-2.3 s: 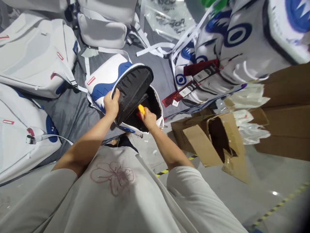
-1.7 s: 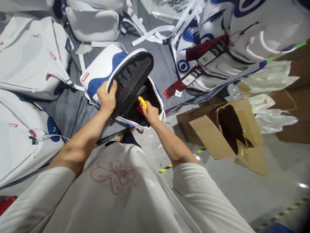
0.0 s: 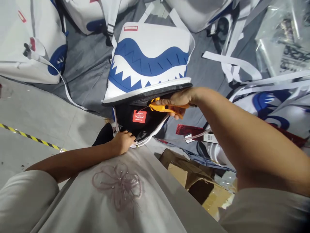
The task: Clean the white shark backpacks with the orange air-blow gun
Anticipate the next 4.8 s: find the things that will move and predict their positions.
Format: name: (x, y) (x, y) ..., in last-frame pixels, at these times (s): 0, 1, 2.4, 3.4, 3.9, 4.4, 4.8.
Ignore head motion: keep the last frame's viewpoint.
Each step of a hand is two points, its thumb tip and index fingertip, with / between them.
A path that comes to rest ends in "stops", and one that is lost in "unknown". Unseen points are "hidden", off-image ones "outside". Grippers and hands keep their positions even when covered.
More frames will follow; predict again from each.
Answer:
orange air-blow gun: (160, 106) (158, 110) hidden (140, 113) (149, 118) stops
white shark backpack: (148, 81) (147, 85) (149, 69) (150, 71) (148, 72) (144, 80) (144, 80)
left hand: (131, 143)/(132, 143) (136, 105)/(135, 85) (137, 87)/(151, 73) (135, 94)/(146, 79) (129, 97)/(138, 83) (128, 93)/(140, 76) (129, 89)/(140, 72)
right hand: (155, 103)/(164, 113) (153, 110)/(157, 118) (130, 102)/(130, 103) (137, 115)/(138, 112) (147, 118)/(149, 119) unknown

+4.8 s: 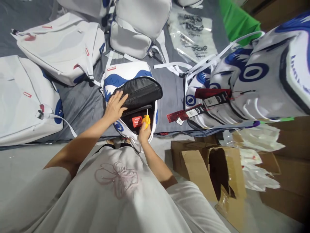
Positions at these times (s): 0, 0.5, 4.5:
orange air-blow gun: (147, 121) (142, 121) (126, 99)
white shark backpack: (132, 98) (131, 99) (147, 76)
right hand: (143, 121)/(141, 122) (145, 117)/(138, 123) (124, 100)/(125, 102)

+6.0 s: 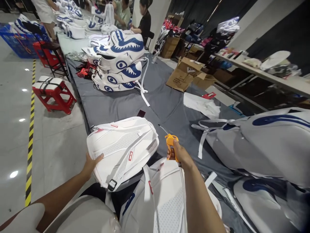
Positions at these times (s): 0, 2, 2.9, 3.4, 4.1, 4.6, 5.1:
orange air-blow gun: (171, 145) outside (155, 191) (161, 167) (194, 204) (179, 209) (137, 207)
white shark backpack: (160, 201) (146, 170) (147, 158) (143, 155) (142, 156) (143, 159) (148, 157)
white shark backpack: (124, 150) (125, 107) stops
left hand: (102, 153)/(94, 148) (132, 152)/(126, 136) (116, 165)/(128, 158) (121, 144)/(123, 149) (131, 175)/(137, 169) (134, 184)/(139, 173) (126, 144)/(125, 148)
right hand: (171, 140)/(166, 147) outside (151, 191)/(146, 190) (150, 166)/(149, 177) (185, 202)/(186, 223) (175, 207)/(176, 221) (132, 210)/(130, 211)

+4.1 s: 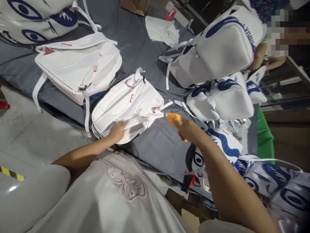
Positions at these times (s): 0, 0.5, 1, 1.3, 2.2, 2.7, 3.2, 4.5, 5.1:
orange air-blow gun: (175, 120) (166, 128) (138, 144) (134, 157) (133, 142) (135, 143) (136, 145) (113, 161) (121, 163)
white shark backpack: (128, 109) (130, 110) (133, 107) (137, 107) (137, 107) (138, 114) (135, 113) (134, 109) (140, 120)
left hand: (125, 128)/(128, 122) (131, 132)/(131, 123) (109, 107)/(110, 111) (109, 103)/(115, 109) (106, 106)/(119, 113) (107, 111)/(121, 116) (105, 110)/(117, 117) (120, 138)/(132, 132) (118, 147)/(123, 139)
right hand: (169, 122)/(171, 133) (163, 129)/(165, 135) (136, 148)/(135, 149) (131, 158)/(132, 159) (130, 143)/(134, 145) (132, 145)/(136, 145) (133, 147)/(136, 150) (110, 162)/(111, 162) (117, 166)/(122, 161)

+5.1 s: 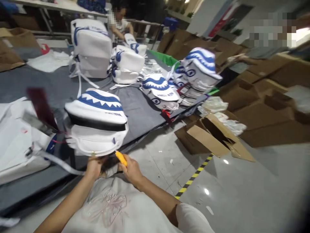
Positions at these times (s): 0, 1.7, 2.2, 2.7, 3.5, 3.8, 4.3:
orange air-blow gun: (121, 159) hidden (109, 153) (111, 143) (114, 132) (116, 130) (121, 130)
white shark backpack: (96, 123) (88, 114) (80, 116) (77, 120) (100, 117) (97, 118) (95, 119)
left hand: (102, 152)/(102, 145) (100, 126)/(101, 129) (84, 112)/(80, 117) (81, 113)/(80, 123) (85, 116)/(82, 125) (85, 115)/(83, 124) (88, 117)/(84, 125)

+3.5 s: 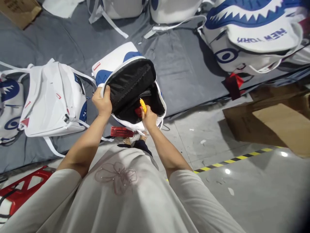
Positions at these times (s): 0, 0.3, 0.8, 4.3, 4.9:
orange air-blow gun: (143, 106) (146, 102) (154, 104) (163, 99) (127, 95)
white shark backpack: (130, 87) (125, 90) (121, 90) outside outside
white shark backpack: (54, 98) (54, 98) (54, 98) (54, 98) (102, 107)
left hand: (107, 84)/(105, 97) (108, 83)/(106, 95) (111, 86)/(108, 97) (62, 113)/(64, 109) (91, 127)/(80, 116)
right hand: (142, 109)/(146, 106) (146, 100)/(144, 106) (153, 107)/(156, 109) (160, 98)/(161, 102) (123, 96)/(128, 100)

